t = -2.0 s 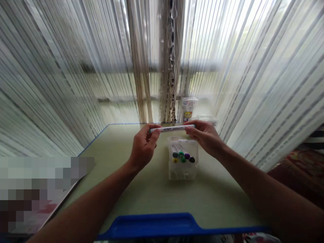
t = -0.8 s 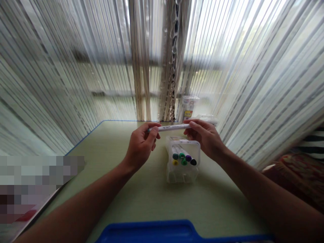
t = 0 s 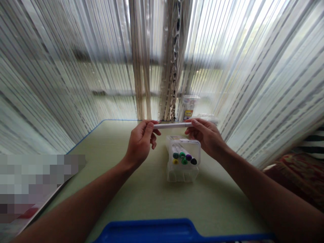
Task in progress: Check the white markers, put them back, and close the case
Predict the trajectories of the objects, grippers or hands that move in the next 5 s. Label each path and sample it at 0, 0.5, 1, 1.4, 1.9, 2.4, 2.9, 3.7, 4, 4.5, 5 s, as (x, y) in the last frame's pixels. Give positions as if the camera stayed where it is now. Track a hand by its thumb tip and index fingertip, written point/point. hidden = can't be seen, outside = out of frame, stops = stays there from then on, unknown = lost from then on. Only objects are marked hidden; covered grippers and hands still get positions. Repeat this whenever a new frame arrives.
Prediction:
left hand: (156, 123)/(158, 125) (163, 129)/(161, 127) (164, 129)/(162, 129) (157, 125)/(158, 126) (153, 125)/(158, 125) (164, 130)/(160, 128) (160, 126)/(159, 127) (157, 125)/(160, 126) (165, 131)/(161, 130) (165, 129)/(160, 129) (156, 125)/(159, 123)
right hand: (191, 120)/(186, 123) (187, 125)/(186, 124) (186, 127)/(186, 127) (190, 121)/(186, 123) (192, 120)/(186, 123) (187, 125)/(187, 126) (189, 122)/(187, 126) (191, 119)/(186, 125) (185, 128)/(186, 125) (185, 128)/(187, 127) (190, 121)/(186, 122)

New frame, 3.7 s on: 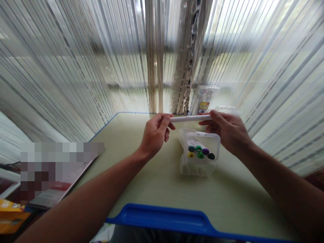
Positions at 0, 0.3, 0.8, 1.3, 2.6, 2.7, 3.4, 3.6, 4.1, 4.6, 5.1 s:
left hand: (171, 116)/(174, 118) (180, 123)/(174, 122) (180, 121)/(174, 121) (170, 116)/(173, 115) (175, 118)/(175, 119) (173, 117)/(174, 117) (176, 120)/(174, 119) (182, 126)/(174, 125) (178, 120)/(174, 120) (172, 116)/(172, 118) (182, 125)/(178, 122)
right hand: (209, 110)/(202, 117) (201, 120)/(202, 118) (202, 120)/(203, 120) (208, 113)/(202, 114) (207, 115)/(204, 117) (208, 113)/(204, 116) (205, 117)/(205, 116) (203, 121)/(207, 120) (205, 116)/(206, 119) (209, 113)/(203, 114) (203, 120)/(202, 116)

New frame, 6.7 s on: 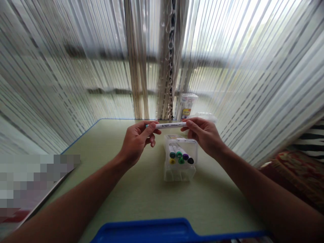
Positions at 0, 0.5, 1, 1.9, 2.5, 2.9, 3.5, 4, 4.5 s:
left hand: (158, 125)/(159, 125) (158, 126)/(160, 125) (159, 126)/(159, 125) (157, 124)/(158, 124) (158, 129)/(155, 124) (164, 130)/(162, 123) (167, 136)/(167, 125) stops
right hand: (186, 122)/(183, 123) (186, 123)/(183, 124) (185, 125)/(183, 126) (181, 127)/(181, 124) (183, 127)/(182, 125) (183, 128)/(181, 125) (182, 129)/(181, 128) (184, 129)/(182, 127) (185, 128)/(183, 126)

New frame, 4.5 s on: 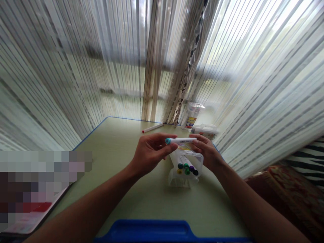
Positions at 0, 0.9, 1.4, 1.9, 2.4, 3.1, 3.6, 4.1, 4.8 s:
left hand: (179, 149)/(178, 139) (172, 144)/(166, 141) (172, 142)/(166, 140) (177, 148)/(171, 142) (170, 143)/(165, 139) (171, 146)/(165, 141) (176, 145)/(171, 140) (171, 140)/(171, 139) (169, 139)/(167, 137)
right hand: (193, 140)/(190, 137) (196, 145)/(195, 140) (197, 140)/(197, 137) (191, 140)/(188, 138) (192, 141)/(192, 137) (191, 146)/(194, 141) (191, 139)/(188, 138) (191, 139)/(189, 137) (194, 138)/(193, 139)

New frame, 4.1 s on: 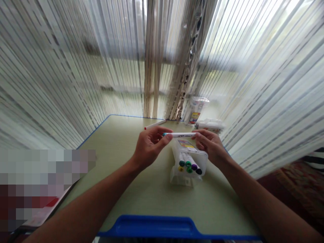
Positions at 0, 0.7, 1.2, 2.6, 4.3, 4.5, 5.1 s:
white marker with turquoise ends: (181, 135) (181, 134) (180, 134) (182, 133) hidden (215, 181) (202, 166)
left hand: (173, 136)/(173, 135) (171, 135)/(169, 133) (172, 136)/(169, 134) (168, 128)/(165, 138) (183, 154)/(186, 148) stops
right hand: (195, 134)/(192, 133) (197, 134)/(197, 135) (196, 135)/(196, 136) (202, 134)/(199, 132) unknown

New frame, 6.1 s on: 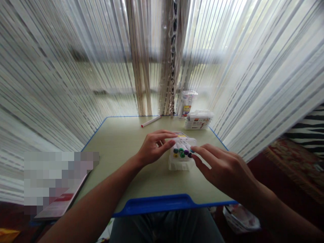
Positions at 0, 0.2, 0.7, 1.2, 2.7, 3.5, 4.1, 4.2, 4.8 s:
white marker with red ends: (151, 122) (151, 122) (151, 122) (151, 122) (152, 121) (153, 124) (168, 117) (169, 118) (175, 119)
left hand: (176, 143)/(178, 138) (176, 142)/(179, 138) (176, 142)/(179, 137) (160, 130)/(160, 129) (151, 131)/(150, 124) (147, 127)/(148, 126) (155, 124)/(158, 120) (155, 125)/(159, 121) (160, 127)/(164, 122)
right hand: (196, 156)/(191, 152) (199, 156)/(194, 155) (201, 147)/(197, 147) (181, 117)/(179, 121) (182, 123)/(179, 128) (182, 122)/(179, 128) (192, 115)/(183, 120) (193, 115)/(183, 119) (190, 115)/(187, 118)

